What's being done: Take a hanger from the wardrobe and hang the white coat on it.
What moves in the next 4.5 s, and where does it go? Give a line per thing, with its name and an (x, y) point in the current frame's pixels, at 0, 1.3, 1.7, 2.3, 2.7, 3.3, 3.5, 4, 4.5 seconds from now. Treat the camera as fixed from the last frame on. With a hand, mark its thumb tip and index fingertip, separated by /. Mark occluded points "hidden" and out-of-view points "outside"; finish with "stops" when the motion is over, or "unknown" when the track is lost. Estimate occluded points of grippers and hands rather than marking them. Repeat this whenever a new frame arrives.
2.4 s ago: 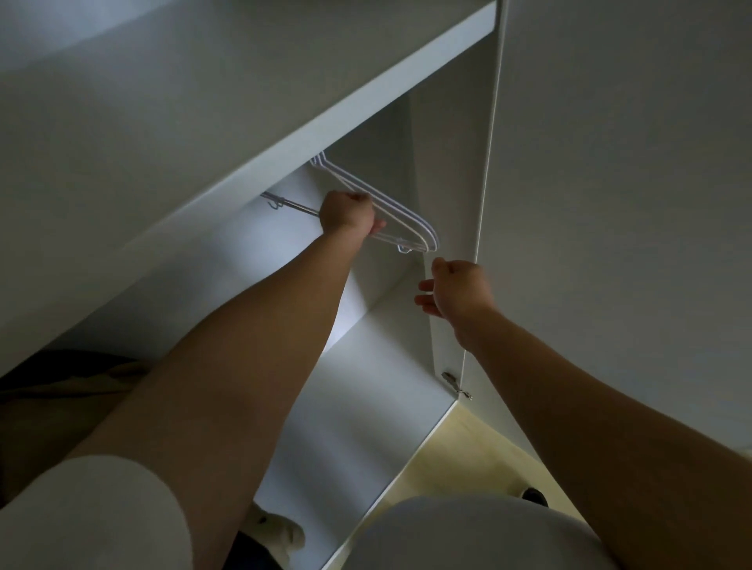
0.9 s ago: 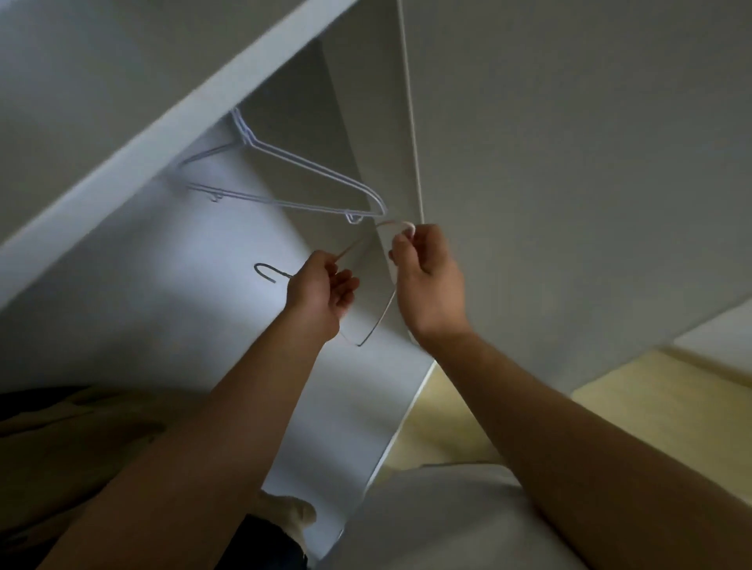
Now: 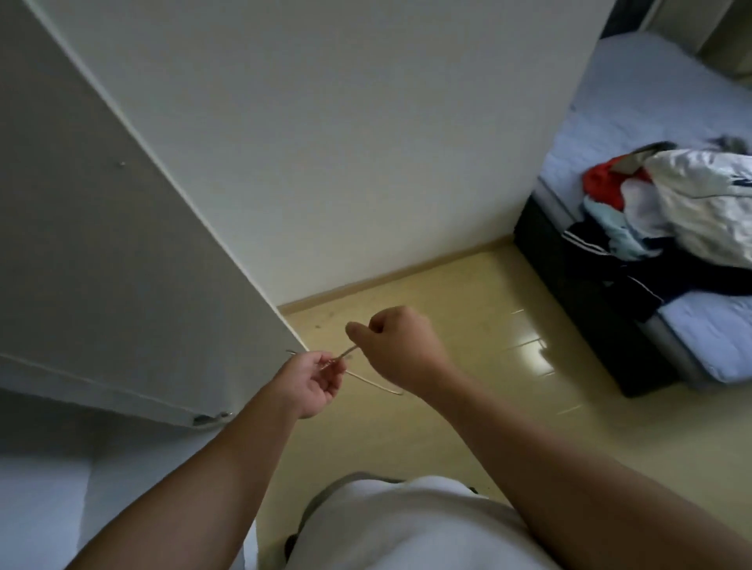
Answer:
pink wire hanger: (353, 364) outside outside outside outside outside outside outside outside
white lettered jacket: (707, 202) (707, 202) (707, 202) (707, 202) (707, 202) (751, 189) outside outside outside
left hand: (333, 360)/(342, 363) outside outside outside outside outside outside outside outside
right hand: (354, 327)/(381, 357) outside outside outside outside outside outside outside outside

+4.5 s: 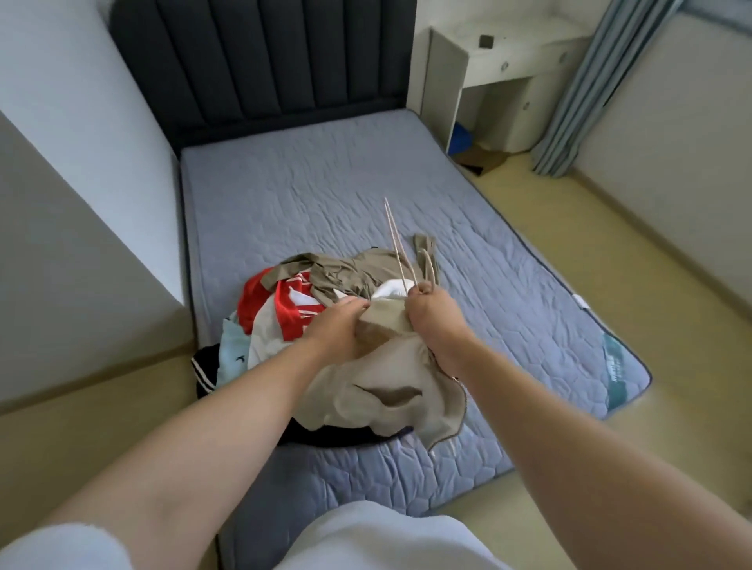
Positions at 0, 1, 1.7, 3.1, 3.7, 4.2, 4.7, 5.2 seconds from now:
pink wire hanger: (414, 288) (530, 291) (490, 235) (437, 315) (391, 379) (394, 367) (406, 348) (410, 339)
white lettered jacket: (382, 376) (434, 367) (426, 383) (375, 393) (356, 399) (354, 396) stops
left hand: (367, 332)/(372, 316) (474, 292)/(478, 289) (399, 330)/(389, 331) (358, 296)/(329, 305) (292, 288)/(291, 295) (265, 325)/(286, 305) (281, 307)/(288, 310) (287, 293)/(272, 294)
right hand: (415, 301)/(411, 303) (490, 306)/(512, 297) (481, 266)/(474, 249) (462, 276)/(485, 322) (392, 349)/(422, 362) (398, 333)/(426, 345) (410, 321)/(439, 333) (409, 315)/(435, 330)

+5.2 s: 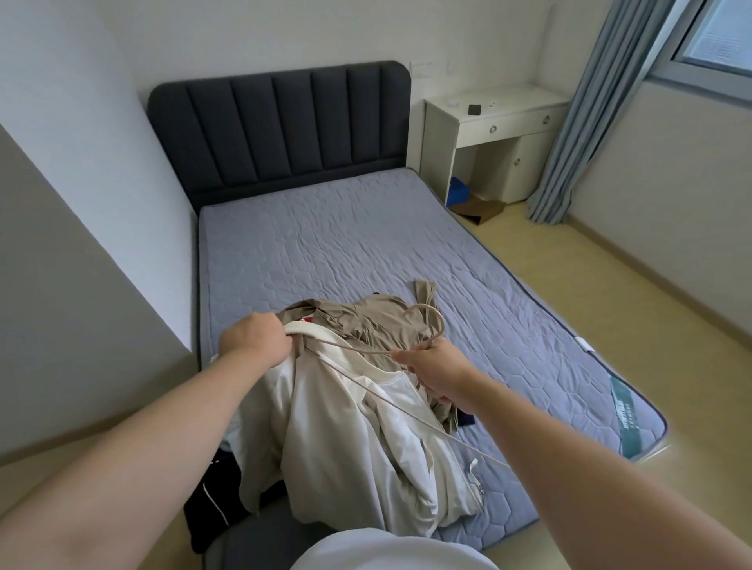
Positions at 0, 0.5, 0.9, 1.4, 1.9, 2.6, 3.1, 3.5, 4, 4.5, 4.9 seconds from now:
pink wire hanger: (394, 376) (389, 385) (395, 368) (398, 356) (385, 353) (357, 331) (348, 327) (343, 319) (341, 300) (343, 302) (354, 302)
white lettered jacket: (353, 435) (358, 432) (378, 410) (378, 405) (377, 411) (358, 405) (347, 400) (354, 396) (371, 378) (368, 388) (359, 387)
left hand: (283, 335)/(269, 336) (312, 352)/(298, 349) (368, 331)/(359, 327) (357, 357)/(365, 328) (352, 327)/(331, 329) (357, 305)/(302, 329) (338, 308)/(325, 314) (332, 300)/(323, 307) (361, 282)/(328, 296) (367, 286)/(356, 295) (370, 289)/(353, 295)
right hand: (392, 354)/(417, 367) (390, 357)/(413, 373) (395, 321)/(400, 321) (388, 328)/(388, 318) (402, 327)/(380, 326) (398, 314)/(403, 331) (410, 334)/(432, 343) (432, 330)/(456, 345) (423, 286)/(425, 292) (412, 299)/(392, 293) (403, 330)/(383, 290)

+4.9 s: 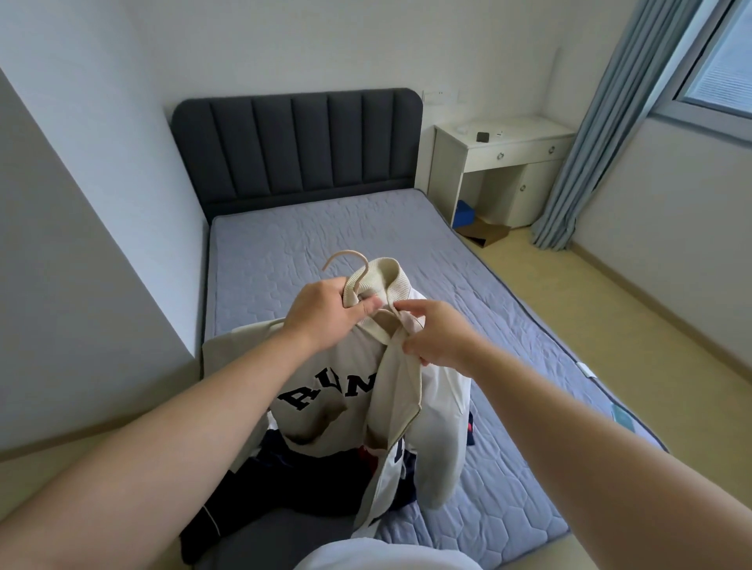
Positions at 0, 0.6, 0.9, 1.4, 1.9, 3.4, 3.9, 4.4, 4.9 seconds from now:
pink wire hanger: (364, 311) (352, 310) (357, 311) (365, 295) (391, 294) outside outside hidden hidden
white lettered jacket: (364, 394) (370, 395) (374, 396) (381, 396) (385, 404) outside outside outside hidden
left hand: (380, 299)/(363, 304) (373, 294)/(360, 300) (375, 295)/(355, 307) (395, 283)/(362, 294) (305, 315)/(313, 312) outside outside unknown
right hand: (409, 340)/(392, 301) (428, 334)/(441, 319) (434, 326)/(433, 332) (411, 306)/(410, 318) (436, 302)/(432, 316) outside outside unknown

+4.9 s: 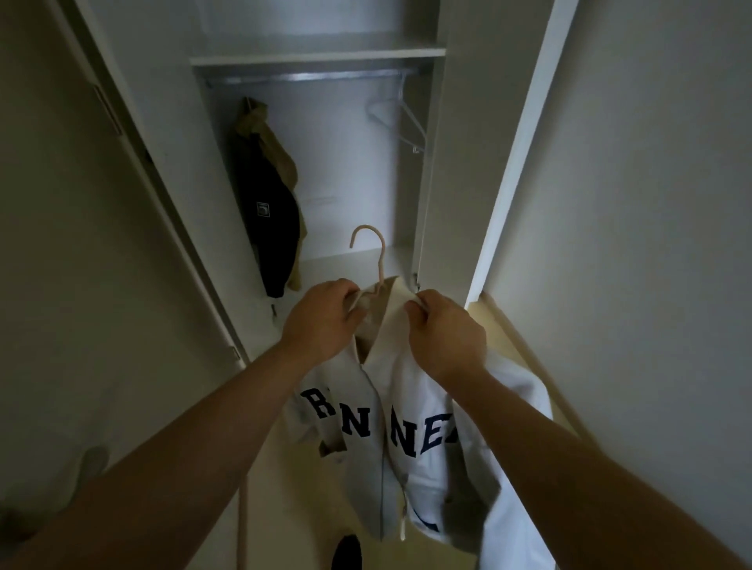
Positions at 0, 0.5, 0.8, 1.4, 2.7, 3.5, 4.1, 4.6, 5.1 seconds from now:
pink wire hanger: (378, 291) (364, 183) (369, 145) (364, 114) hidden (351, 98) (351, 98) hidden hidden
white lettered jacket: (394, 417) (370, 308) (370, 261) (373, 220) (366, 190) (360, 184) (360, 184) (360, 184) (358, 209)
left hand: (366, 305)/(356, 299) (349, 200)/(336, 195) (350, 167)/(348, 179) (355, 133)/(352, 135) (346, 116)/(354, 107) (335, 151)/(342, 151) (338, 202)/(340, 203) (337, 248)/(340, 247) (339, 244)/(339, 247)
right hand: (413, 298)/(413, 312) (385, 188)/(383, 200) (386, 149)/(386, 159) (375, 116)/(376, 123) (368, 99)/(368, 103) (364, 140)/(365, 134) (360, 202)/(357, 204) (361, 252)/(361, 250) (355, 241)/(357, 246)

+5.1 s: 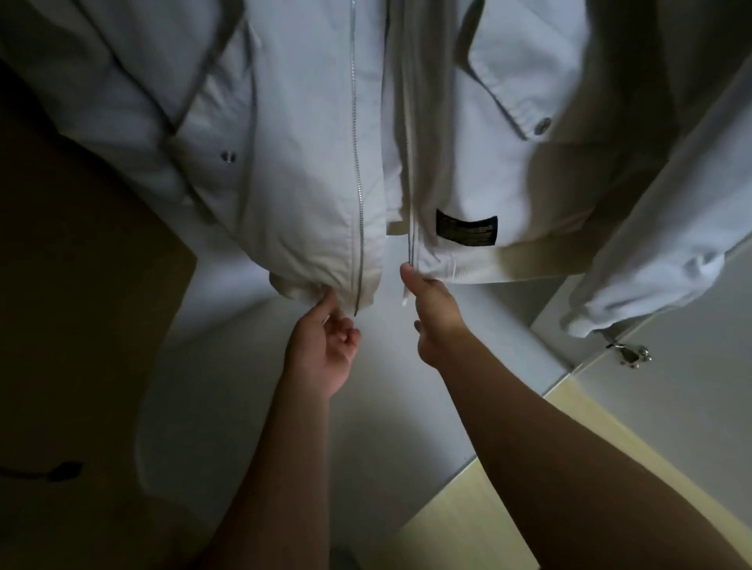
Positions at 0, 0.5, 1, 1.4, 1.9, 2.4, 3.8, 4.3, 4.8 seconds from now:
white lettered jacket: (382, 129) (408, 149) (411, 149) (415, 148) (415, 148) (402, 142) (413, 163) (404, 172) (388, 157)
left hand: (345, 293)/(344, 304) (399, 308)/(400, 307) (409, 298)/(398, 296) (417, 311)/(414, 305) (418, 297)/(419, 295) (416, 293)/(417, 296) (412, 314)/(402, 317) (404, 316)/(393, 333) (389, 306)/(377, 330)
right hand: (400, 265)/(403, 275) (446, 311)/(436, 318) (456, 304)/(460, 317) (456, 311)/(461, 317) (449, 322)/(452, 313) (438, 319)/(445, 314) (420, 330)/(422, 328) (419, 325)/(421, 327) (428, 264)/(426, 265)

